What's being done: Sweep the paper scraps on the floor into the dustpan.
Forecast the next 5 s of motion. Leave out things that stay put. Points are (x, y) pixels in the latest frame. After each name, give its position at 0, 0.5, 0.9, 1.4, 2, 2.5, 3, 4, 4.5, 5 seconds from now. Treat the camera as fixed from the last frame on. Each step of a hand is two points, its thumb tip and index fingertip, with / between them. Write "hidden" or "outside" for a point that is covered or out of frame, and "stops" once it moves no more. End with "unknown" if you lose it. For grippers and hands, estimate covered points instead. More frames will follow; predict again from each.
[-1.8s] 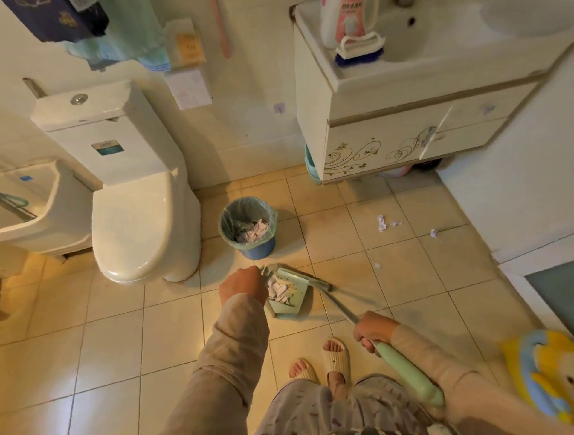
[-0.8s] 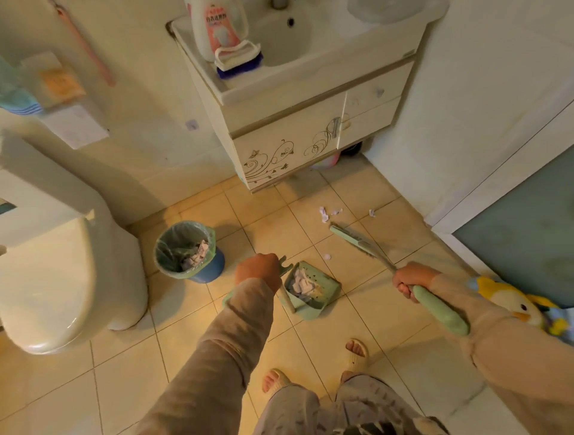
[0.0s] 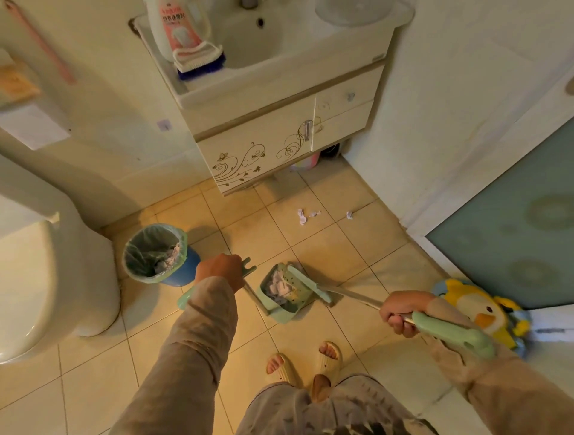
green long-handled broom: (359, 298) (333, 305) (346, 304) (336, 321) (336, 308) (343, 312) (383, 284) (446, 174) (453, 208) (428, 172)
green long-handled dustpan: (283, 292) (268, 297) (263, 296) (259, 295) (262, 294) (267, 293) (308, 270) (390, 212) (387, 221) (369, 218)
pile of paper scraps: (279, 286) (263, 290) (258, 290) (254, 287) (256, 288) (262, 285) (303, 263) (385, 208) (382, 216) (361, 215)
left hand: (241, 274)/(237, 267) (235, 277)/(234, 272) (233, 266)/(232, 261) (235, 263)/(232, 256) (237, 264)/(233, 257) (244, 258)/(241, 253) (278, 248)/(275, 243) (354, 198)/(345, 199) (358, 204)/(348, 208) (329, 207)/(318, 209)
right hand: (389, 320)/(389, 318) (350, 331)/(346, 335) (367, 329)/(368, 330) (365, 355)/(364, 356) (350, 331)/(348, 326) (373, 343)/(373, 344) (403, 315)/(403, 314) (458, 194)/(472, 193) (482, 215)/(487, 206) (451, 184)/(458, 173)

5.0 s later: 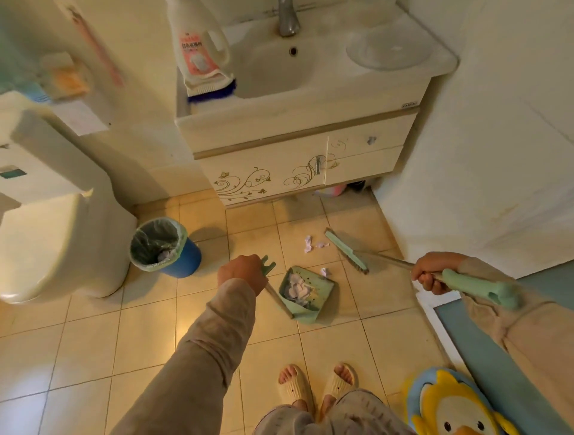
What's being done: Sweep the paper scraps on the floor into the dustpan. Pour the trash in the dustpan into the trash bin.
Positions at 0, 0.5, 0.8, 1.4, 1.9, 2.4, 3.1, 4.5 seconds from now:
green long-handled broom: (395, 260) (348, 263) (351, 278) (341, 235) (322, 254) (315, 310) (316, 290) (261, 278)
green long-handled dustpan: (305, 294) (284, 286) (276, 288) (262, 285) (256, 285) (252, 297) (250, 307) (105, 334)
pile of paper scraps: (298, 289) (284, 287) (284, 289) (273, 290) (270, 293) (269, 299) (269, 300) (119, 326)
left hand: (263, 271)/(255, 269) (243, 273)/(237, 270) (246, 265)/(242, 261) (222, 271)/(216, 267) (218, 277)/(212, 274) (223, 274)/(219, 271) (224, 300)/(219, 303) (113, 427)/(92, 432)
right hand: (420, 282)/(426, 275) (363, 284)/(363, 285) (380, 286)/(381, 283) (354, 249)/(353, 245) (333, 273)/(332, 278) (340, 339)/(340, 342) (341, 312)/(338, 311) (281, 283)/(281, 282)

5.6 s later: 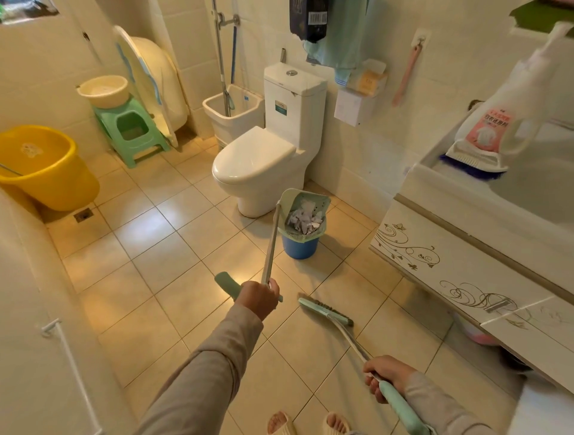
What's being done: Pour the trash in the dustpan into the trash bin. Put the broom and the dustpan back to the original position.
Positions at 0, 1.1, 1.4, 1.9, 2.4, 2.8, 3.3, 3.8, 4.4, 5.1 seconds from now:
green long-handled broom: (352, 343) (352, 340) (354, 343) (353, 346) (339, 340) (310, 319) (244, 277) (205, 226) (143, 175) (137, 130)
green long-handled dustpan: (302, 215) (296, 210) (295, 205) (247, 256) (237, 373) (224, 360) (161, 318) (120, 253) (70, 197) (88, 130)
pile of paper scraps: (305, 219) (303, 231) stops
left hand: (266, 290)/(273, 270) (247, 272)/(270, 264) (241, 273)/(264, 259) (217, 284)/(206, 286) (205, 366)/(195, 372) (165, 388)/(157, 398) (114, 340)/(107, 351) (73, 283)/(68, 295) (29, 211)/(26, 219) (55, 133)/(52, 136)
right hand: (366, 375)/(372, 379) (369, 372)/(372, 376) (371, 374)/(375, 379) (366, 375)/(366, 379) (340, 357)/(341, 357) (320, 335)/(317, 334) (254, 289)/(252, 285) (218, 231)/(213, 225) (155, 180)/(148, 174) (144, 136)/(141, 128)

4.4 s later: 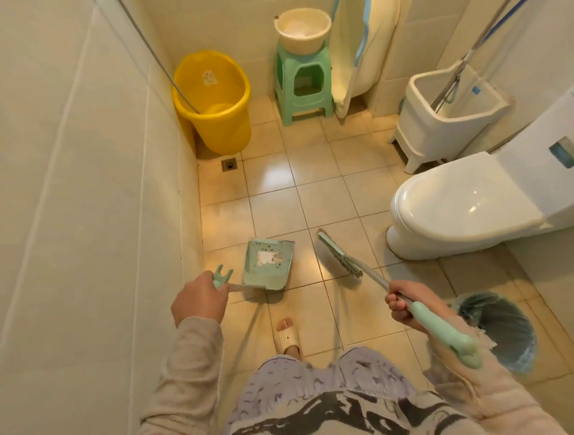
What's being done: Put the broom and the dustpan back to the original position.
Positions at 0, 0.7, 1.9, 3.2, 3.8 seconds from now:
green long-handled broom: (375, 276) (368, 162) (398, 25) (544, 16) (566, 38)
green long-handled dustpan: (268, 264) (301, 134) (387, 48) (494, 40) (515, 47)
left hand: (222, 278)/(214, 281) (265, 129)/(259, 128) (397, 26)/(400, 28) (545, 22)/(546, 32) (561, 29)/(566, 36)
right hand: (388, 293)/(388, 289) (375, 177)/(381, 167) (396, 23)/(402, 37) (569, 16)/outside outside

